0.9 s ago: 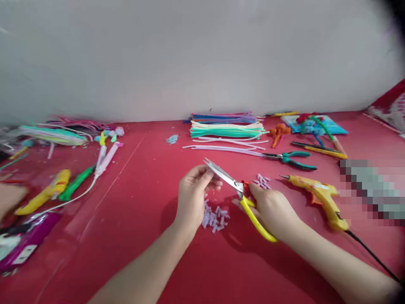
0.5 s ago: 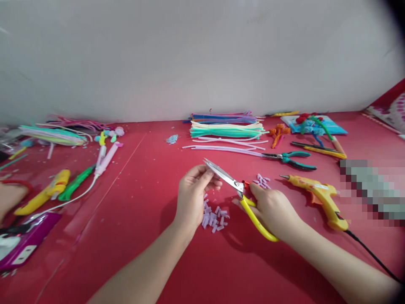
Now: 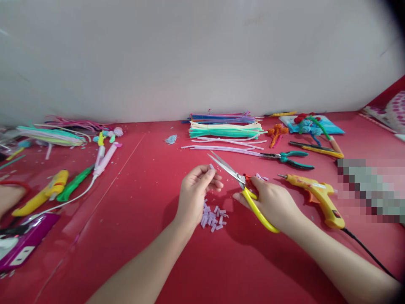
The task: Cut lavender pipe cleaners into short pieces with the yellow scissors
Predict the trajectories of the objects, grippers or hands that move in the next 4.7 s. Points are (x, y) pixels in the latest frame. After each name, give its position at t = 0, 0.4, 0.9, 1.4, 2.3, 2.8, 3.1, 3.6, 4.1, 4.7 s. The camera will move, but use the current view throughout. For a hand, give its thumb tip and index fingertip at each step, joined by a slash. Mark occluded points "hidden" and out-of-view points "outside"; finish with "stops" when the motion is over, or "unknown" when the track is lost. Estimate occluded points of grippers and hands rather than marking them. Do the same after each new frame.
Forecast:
yellow-handled scissors: (244, 185) (259, 176) (256, 182) (241, 189) (240, 190) (241, 189) (244, 184) (261, 178) (256, 183) (240, 189)
short lavender pipe cleaner piece: (211, 167) (240, 190) (241, 194) (208, 168) (206, 167) (207, 167) (211, 167) (243, 194) (232, 181) (207, 169)
left hand: (213, 173)/(215, 172) (239, 192)/(242, 198) (241, 201)/(244, 203) (211, 173)/(213, 172) (210, 173)/(212, 172) (209, 174)/(212, 172) (213, 174)/(215, 173) (240, 194)/(245, 202) (233, 187)/(233, 189) (210, 173)/(213, 173)
right hand: (243, 196)/(256, 196) (246, 191)/(247, 194) (245, 193)/(249, 199) (239, 200)/(252, 198) (241, 199)/(253, 200) (241, 199)/(255, 200) (244, 194)/(255, 194) (248, 193)/(249, 198) (249, 191)/(252, 194) (240, 200)/(252, 200)

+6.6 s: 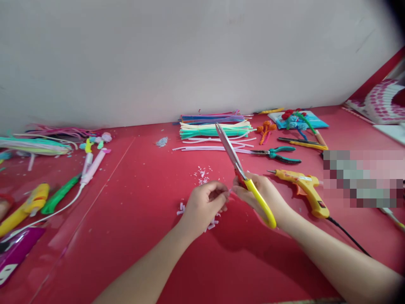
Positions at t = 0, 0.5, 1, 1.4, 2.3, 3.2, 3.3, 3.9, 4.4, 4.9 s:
yellow-handled scissors: (244, 177) (252, 171) (247, 174) (243, 176) (239, 187) (232, 189) stops
short lavender pipe cleaner piece: hidden hidden hidden hidden (226, 198) (198, 170) stops
left hand: (229, 195)/(229, 198) (206, 179)/(205, 180) (209, 205)/(213, 206) (213, 209)/(214, 214) (228, 199)/(226, 198) (201, 174)/(202, 174) stops
right hand: (238, 191)/(241, 194) (253, 176)/(258, 181) (245, 180)/(253, 184) (244, 183)/(252, 187) (233, 198)/(235, 201) (230, 200)/(242, 196) (231, 200)/(243, 197) (231, 200)/(245, 196) stops

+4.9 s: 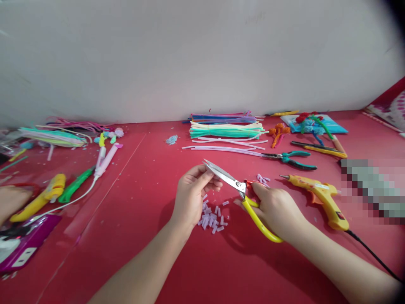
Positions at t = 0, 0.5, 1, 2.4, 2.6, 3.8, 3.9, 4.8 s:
yellow-handled scissors: (244, 191) (246, 186) (262, 179) (242, 190) (242, 190) (249, 185) (255, 183) (252, 184)
short lavender pipe cleaner piece: (209, 168) (212, 167) (241, 195) (209, 169) (209, 169) (227, 175) (233, 182) (224, 176)
left hand: (212, 174)/(215, 173) (213, 174)/(215, 173) (240, 195)/(243, 202) (212, 174)/(214, 173) (212, 173)/(214, 173) (226, 181)/(229, 183) (232, 186)/(236, 191) (226, 181)/(226, 182)
right hand: (243, 201)/(257, 202) (245, 196)/(257, 195) (247, 192)/(248, 198) (244, 200)/(254, 199) (244, 201)/(254, 200) (243, 193)/(249, 194) (244, 191)/(245, 191) (247, 193)/(248, 195)

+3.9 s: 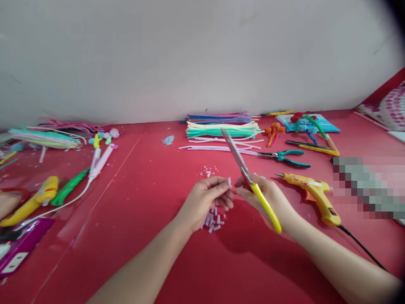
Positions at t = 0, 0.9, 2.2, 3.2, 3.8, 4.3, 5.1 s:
yellow-handled scissors: (251, 182) (248, 183) (236, 191) (240, 185) (256, 181) (241, 188) (237, 189)
short lavender pipe cleaner piece: (229, 181) (220, 175) (204, 166) (209, 167) (240, 193) (213, 171) (204, 170)
left hand: (228, 185)/(232, 190) (222, 180)/(222, 181) (207, 173)/(209, 172) (210, 174)/(213, 173) (238, 195)/(239, 201) (214, 177)/(216, 178) (209, 175)/(211, 175)
right hand: (240, 190)/(241, 190) (243, 192)/(244, 193) (237, 202)/(247, 202) (238, 195)/(250, 197) (244, 193)/(245, 196) (239, 199)/(250, 197) (237, 200)/(250, 199)

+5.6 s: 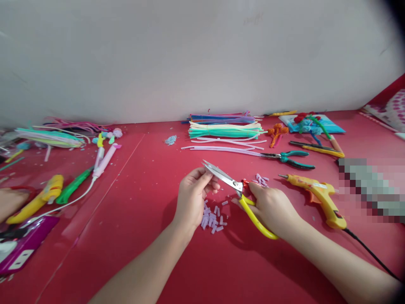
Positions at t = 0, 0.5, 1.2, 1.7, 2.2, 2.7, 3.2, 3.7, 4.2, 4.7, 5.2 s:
yellow-handled scissors: (240, 190) (245, 185) (262, 178) (257, 184) (261, 175) (254, 178) (254, 186) (244, 189) stops
short lavender pipe cleaner piece: (208, 169) (210, 167) (243, 196) (243, 198) hidden hidden hidden hidden hidden hidden hidden
short lavender pipe cleaner piece: (225, 203) (225, 203) (225, 203) (225, 203) (225, 203) (229, 202) (240, 198) (215, 173) (207, 169) stops
left hand: (212, 175)/(214, 175) (211, 174)/(213, 173) (243, 197)/(243, 204) (243, 201)/(244, 208) (218, 187)/(220, 182) (226, 202)/(227, 206) (241, 201)/(240, 203) (216, 177)/(216, 178) (210, 174)/(210, 174) stops
right hand: (241, 200)/(254, 201) (244, 196)/(257, 197) (248, 193)/(251, 202) (250, 195)/(255, 200) (270, 181)/(270, 185) (256, 185)/(261, 188) (247, 198)/(250, 202) (243, 200)/(252, 195) (241, 202)/(253, 200) stops

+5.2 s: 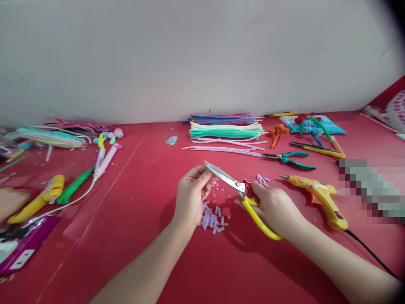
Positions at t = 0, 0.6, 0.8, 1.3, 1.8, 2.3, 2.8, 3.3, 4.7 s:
yellow-handled scissors: (243, 191) (252, 184) (263, 177) (254, 177) (254, 182) (242, 190) stops
short lavender pipe cleaner piece: (208, 168) (230, 178) (239, 187) (235, 185) (238, 189) (210, 170) stops
left hand: (211, 174)/(212, 173) (228, 182)/(232, 186) (237, 190)/(239, 196) (232, 188)/(233, 192) (239, 194)/(237, 195) (212, 176)/(213, 175) stops
right hand: (244, 202)/(257, 202) (245, 192)/(250, 195) (246, 191)/(248, 195) (246, 190)/(246, 193) (245, 192)/(251, 196) (242, 200)/(254, 199) (242, 200)/(255, 199) (241, 201)/(255, 202) (243, 202)/(258, 204)

